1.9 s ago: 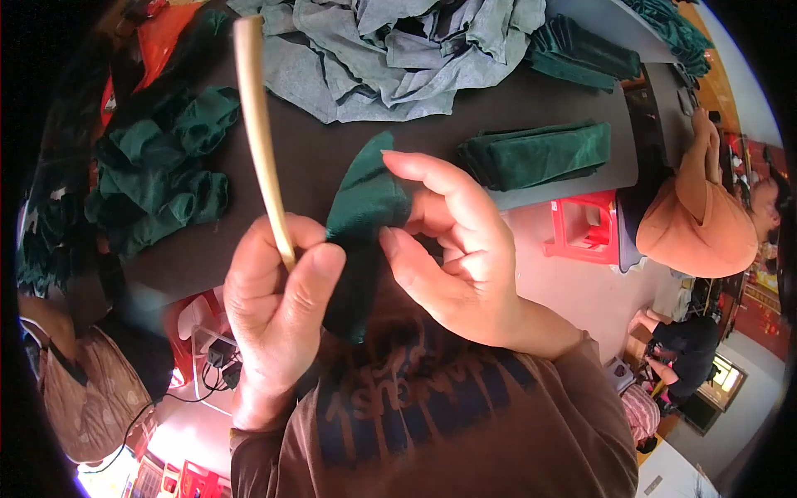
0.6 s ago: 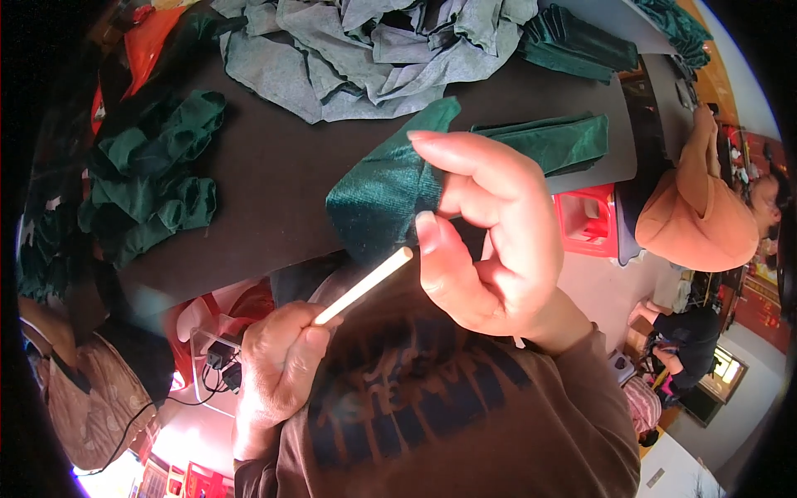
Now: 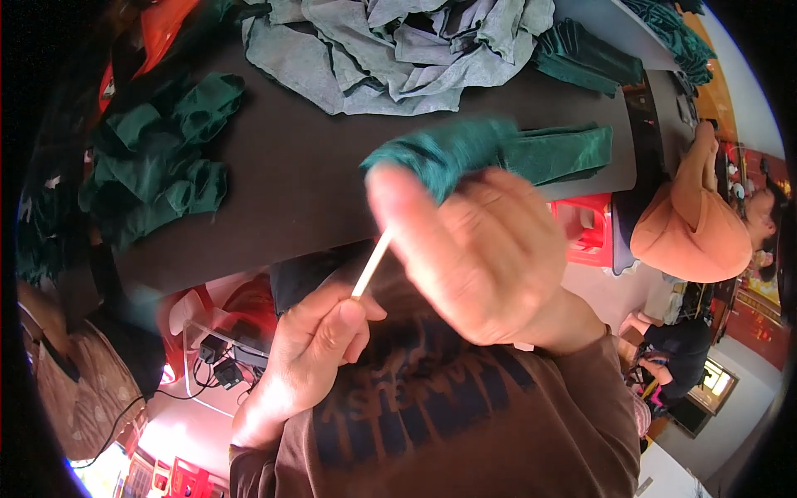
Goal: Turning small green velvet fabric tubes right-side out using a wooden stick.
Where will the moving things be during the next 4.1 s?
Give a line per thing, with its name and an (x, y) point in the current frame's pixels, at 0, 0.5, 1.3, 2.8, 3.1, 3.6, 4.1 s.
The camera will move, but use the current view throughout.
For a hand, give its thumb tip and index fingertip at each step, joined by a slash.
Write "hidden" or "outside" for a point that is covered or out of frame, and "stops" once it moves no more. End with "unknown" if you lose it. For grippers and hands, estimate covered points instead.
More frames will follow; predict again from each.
wooden stick: (374, 261) (358, 287) hidden hidden hidden hidden hidden
green velvet fabric tube: (433, 156) (415, 207) (462, 264) (438, 281) (461, 267) (420, 287) (451, 279)
left hand: (355, 303)/(378, 315) (345, 303)/(376, 303) (377, 312)/(391, 293) (382, 312)/(386, 294) (377, 303)/(378, 288) (372, 327)/(381, 296) (376, 313)/(381, 300)
right hand: (429, 208)/(414, 172) (386, 290)/(365, 246) (472, 280)/(390, 170) (441, 308)/(391, 240) (482, 298)/(433, 215) (434, 305)/(411, 255) (453, 287)/(426, 268)

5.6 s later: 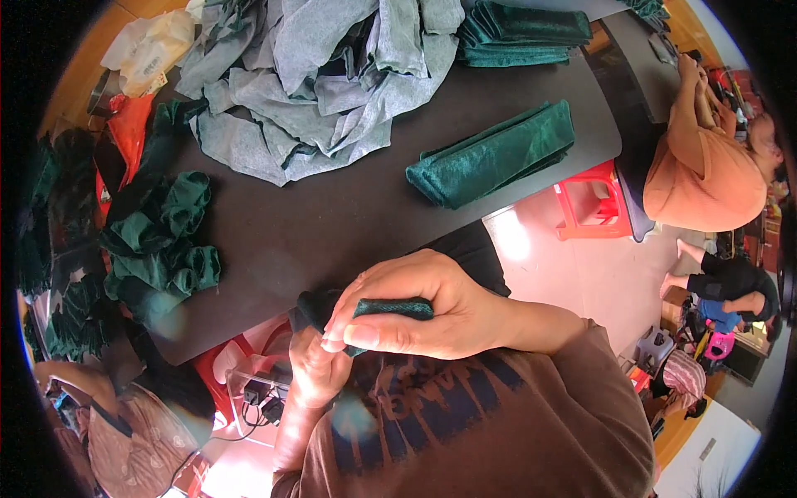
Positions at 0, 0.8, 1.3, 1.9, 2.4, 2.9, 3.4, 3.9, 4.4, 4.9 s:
green velvet fabric tube: (384, 310) (385, 326) (370, 313) (372, 312) (359, 296) (361, 291) (348, 295) (333, 261) (352, 277) (357, 278)
left hand: (353, 338)/(339, 309) (370, 351)/(359, 320) (362, 340)/(364, 316) (372, 338)/(371, 316) (354, 329)/(354, 314) (351, 331)/(354, 318) (351, 332)/(355, 323) (337, 318)/(349, 298) (349, 321)/(355, 313) (345, 322)/(360, 317)
right hand: (360, 340)/(341, 331) (362, 363)/(341, 341) (380, 329)/(353, 307) (378, 320)/(349, 314) (380, 302)/(335, 269) (398, 293)/(340, 248) (385, 297)/(346, 244) (372, 386)/(324, 353) (374, 284)/(364, 203) (374, 275)/(369, 265)

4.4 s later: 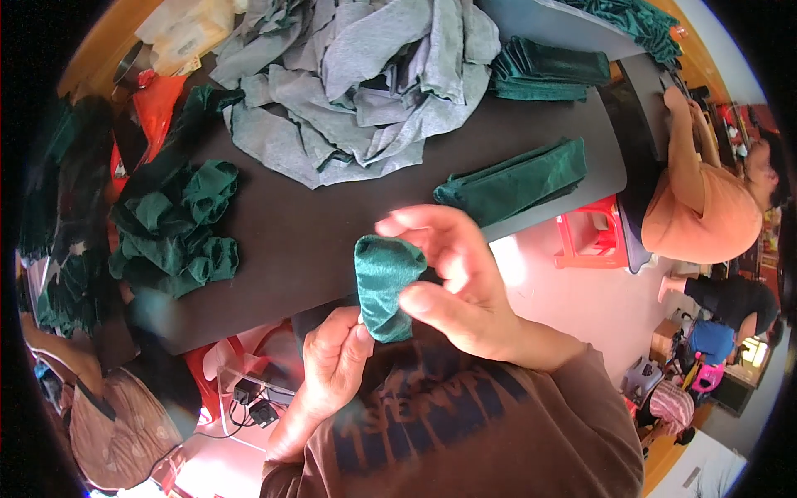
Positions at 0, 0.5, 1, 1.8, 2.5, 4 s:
green velvet fabric tube: (385, 284) (384, 287) (383, 299) (381, 282) (377, 284) (389, 303)
left hand: (364, 328)/(369, 320) (361, 328)/(374, 324) (367, 337)/(375, 326) (358, 334)/(369, 324) (375, 339)/(378, 323) (379, 348)/(382, 333)
right hand: (406, 292)/(403, 216) (407, 283)/(402, 274) (392, 298)/(394, 291) (402, 299)/(403, 289) (379, 312)/(384, 291) (405, 330)/(377, 282)

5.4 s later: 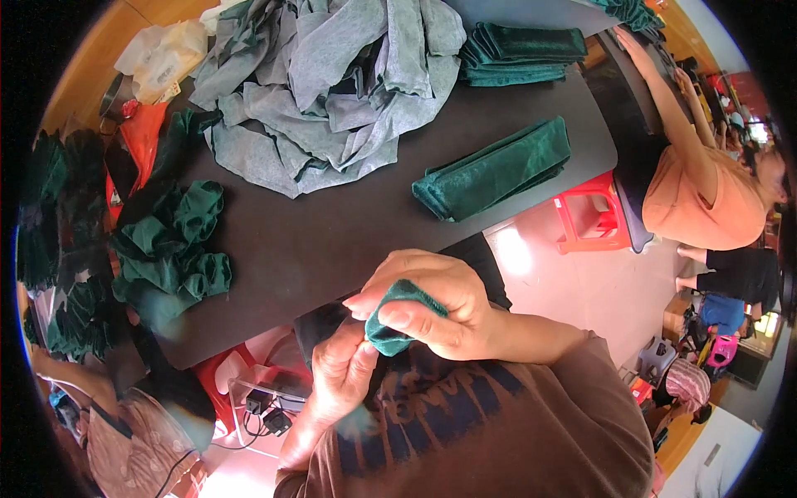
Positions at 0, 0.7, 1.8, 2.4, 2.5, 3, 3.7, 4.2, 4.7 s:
wooden stick: hidden (299, 311) (433, 149) (402, 193) (395, 217) (369, 228) (232, 319) (193, 344) (208, 347)
green velvet fabric tube: (396, 314) (446, 295) (508, 176) (491, 171) stops
left hand: (374, 345)/(375, 336) (310, 339)/(315, 333) (442, 212)/(430, 222) (399, 253)/(401, 269) (390, 276)/(393, 291) (370, 286)/(376, 296) (272, 343)/(295, 336) (229, 358)/(246, 350) (239, 362)/(256, 356)
right hand: (390, 316)/(364, 303) (458, 308)/(419, 283) (571, 135)/(570, 136) (560, 131)/(573, 111) (532, 131)/(546, 109) (525, 142)/(538, 116) (271, 289)/(248, 268) (241, 268)/(225, 266) (174, 200)/(167, 192)

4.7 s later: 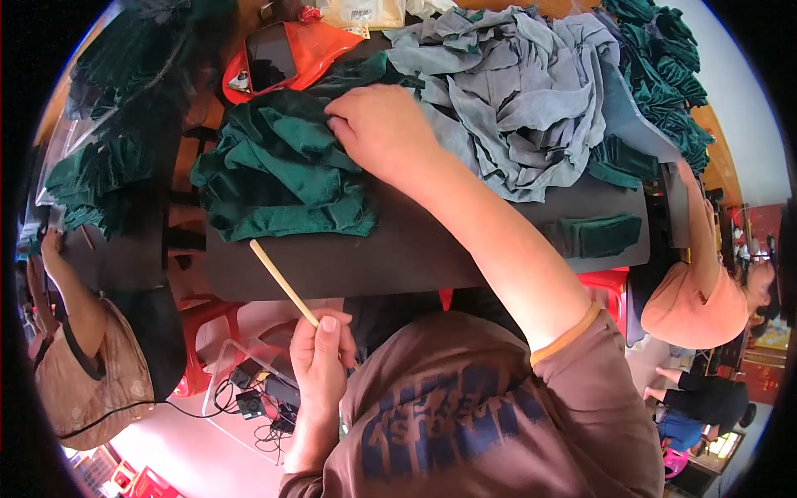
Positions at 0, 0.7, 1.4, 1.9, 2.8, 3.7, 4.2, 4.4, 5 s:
wooden stick: (288, 289) (387, 242) (447, 288) (463, 296) (483, 350) (467, 344) (473, 362) (474, 367) hidden
green velvet fabric tube: (318, 124) (430, 271) (494, 340) (499, 329) (519, 311) (519, 286) (492, 320) (537, 324) (519, 331)
left hand: (326, 319)/(343, 319) (420, 302)/(437, 284) (478, 351)/(478, 344) (498, 350)/(493, 347) (461, 372)/(455, 371) (451, 366)/(449, 380) (472, 366)/(475, 384) (473, 371)/(474, 389) (456, 368)/(456, 365)
right hand: (340, 123)/(337, 111) (463, 369)/(468, 348) (510, 348)/(501, 355) (513, 359)/(518, 345) (525, 333)/(540, 326) (520, 334)/(529, 319) (536, 336)/(539, 289) (562, 324)/(510, 300) (515, 344)/(510, 342)

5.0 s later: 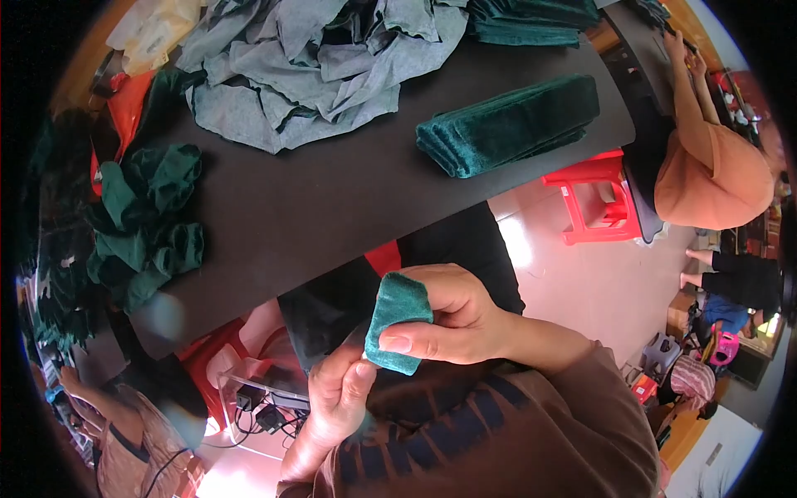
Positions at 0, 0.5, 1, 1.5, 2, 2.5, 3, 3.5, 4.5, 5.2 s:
green velvet fabric tube: (398, 321) (390, 328) (410, 322) (389, 323) (381, 335) (382, 324) (390, 313) (400, 314) (408, 318) (366, 317)
left hand: (363, 369)/(376, 359) (361, 364)/(380, 360) (374, 365)/(374, 361) (371, 368)/(376, 358) (374, 363)/(371, 346) (372, 362)/(374, 347) (376, 357)/(371, 347) (367, 363)/(374, 358) (350, 365)/(359, 367) (346, 347)/(358, 346)
right hand: (388, 346)/(390, 340) (377, 355)/(384, 350) (386, 334)/(383, 320) (359, 357)/(364, 337) (353, 365)/(366, 349) (362, 360)/(351, 342) (369, 343)/(356, 331) (384, 352)/(349, 318) (398, 335)/(366, 295) (374, 418)/(357, 408)

